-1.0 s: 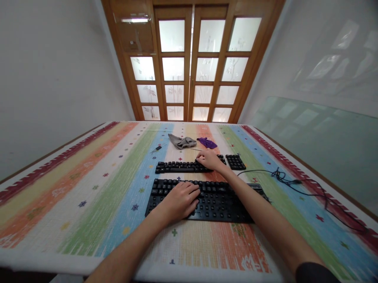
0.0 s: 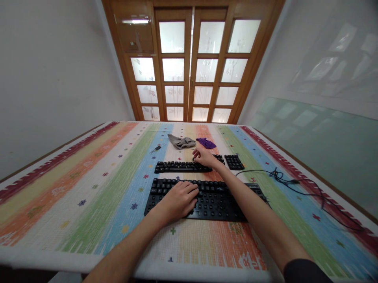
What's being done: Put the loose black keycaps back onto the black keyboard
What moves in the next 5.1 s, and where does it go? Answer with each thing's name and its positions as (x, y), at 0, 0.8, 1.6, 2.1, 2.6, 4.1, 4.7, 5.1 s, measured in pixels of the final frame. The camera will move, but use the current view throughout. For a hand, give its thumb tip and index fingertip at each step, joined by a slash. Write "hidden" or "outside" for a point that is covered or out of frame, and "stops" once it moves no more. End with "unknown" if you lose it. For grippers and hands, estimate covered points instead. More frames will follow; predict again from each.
small black keycap: (194, 159) (208, 188) (206, 192) (205, 191) hidden hidden hidden hidden
left hand: (197, 200)/(201, 193) (198, 199)/(203, 194) (200, 203)/(209, 195) (199, 202)/(209, 196) (199, 203)/(208, 196) (207, 215)/(210, 195) stops
right hand: (196, 159)/(193, 156) (212, 195)/(208, 191) (208, 195)/(205, 196) (208, 195)/(206, 198) (206, 204)/(201, 193) (204, 159)/(201, 160) (199, 159)/(197, 160) (206, 157)/(205, 156)

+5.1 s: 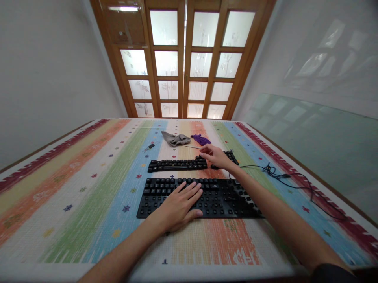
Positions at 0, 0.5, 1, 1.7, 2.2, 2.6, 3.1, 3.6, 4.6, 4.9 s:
small black keycap: (200, 153) (206, 187) (206, 191) (206, 192) (205, 193) (205, 193) (206, 192) (208, 192) stops
left hand: (203, 214)/(205, 192) (201, 203)/(205, 196) (201, 203)/(202, 203) (200, 203)/(201, 204) (200, 206)/(206, 199) (200, 206)/(207, 199) (200, 205)/(207, 198) (201, 207)/(209, 195) stops
right hand: (201, 154)/(200, 153) (207, 188)/(205, 190) (207, 193)/(204, 194) (208, 193)/(207, 195) (207, 193)/(205, 194) (207, 193)/(204, 194) (208, 194)/(206, 197) (209, 193)/(205, 196) (209, 193)/(208, 199) (209, 193)/(209, 199)

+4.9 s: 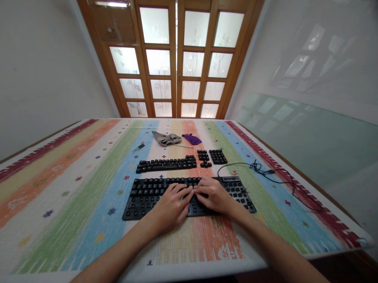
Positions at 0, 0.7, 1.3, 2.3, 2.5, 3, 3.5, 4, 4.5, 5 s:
small black keycap: (187, 156) (187, 156) (187, 156) (187, 156) (186, 156) (186, 155) (194, 174) (197, 188) stops
right hand: (196, 192)/(196, 197) (196, 191)/(195, 197) (196, 191)/(195, 197) (191, 158)/(188, 159) (189, 155)/(187, 157) (187, 154)/(186, 155) (197, 174)/(197, 173) (199, 191)/(197, 191) (202, 192)/(198, 194) (201, 192)/(198, 194)

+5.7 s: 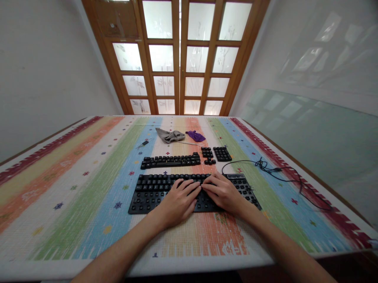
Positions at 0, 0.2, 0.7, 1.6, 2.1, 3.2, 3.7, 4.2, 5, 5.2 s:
wide black keycap: (196, 153) (196, 153) (196, 153) (196, 153) (194, 153) (207, 184) (208, 185) stops
left hand: (195, 201)/(204, 189) (196, 202)/(205, 189) (198, 203)/(207, 190) (200, 209)/(205, 190) stops
right hand: (204, 188)/(200, 189) (205, 188)/(202, 191) (206, 186)/(206, 193) (200, 158)/(197, 160) (196, 152)/(193, 155) (211, 187)/(206, 186) (212, 188)/(206, 187) (213, 188)/(205, 189) stops

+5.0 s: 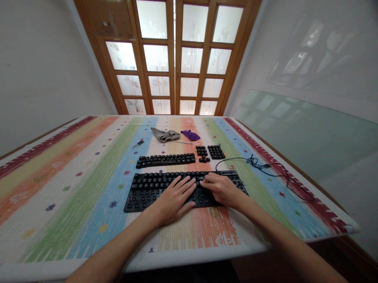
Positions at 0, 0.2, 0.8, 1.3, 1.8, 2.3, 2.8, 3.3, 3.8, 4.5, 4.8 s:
medium-width black keycap: (142, 158) (142, 158) (142, 158) (142, 158) (142, 158) (142, 157) (142, 157) (142, 158) (133, 159) (131, 190) (132, 190)
left hand: (195, 205)/(200, 186) (195, 205)/(200, 186) (193, 203)/(196, 197) (164, 169)/(165, 173) (141, 154)/(141, 155) (147, 156)/(145, 157) (143, 156)/(143, 158) (145, 156)/(141, 158) (135, 158)/(131, 162) (134, 190)/(132, 190) (133, 190)/(131, 191)
right hand: (208, 185)/(202, 190) (208, 187)/(200, 189) (200, 172)/(191, 174) (175, 190)/(166, 180) (173, 198)/(164, 179) unknown

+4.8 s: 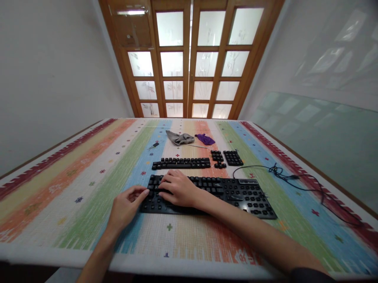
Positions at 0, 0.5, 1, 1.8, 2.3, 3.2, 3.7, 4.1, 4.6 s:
small black keycap: (163, 160) (163, 160) (163, 160) (163, 160) (162, 159) (162, 159) (159, 161) (154, 191) (154, 191)
right hand: (159, 195)/(160, 191) (151, 197)/(154, 192) (152, 195)/(154, 194) (153, 195)/(156, 197) (164, 159)/(163, 161) (164, 159)/(164, 160) (160, 163)/(159, 162) (156, 195)/(155, 195) (155, 196)/(155, 197)

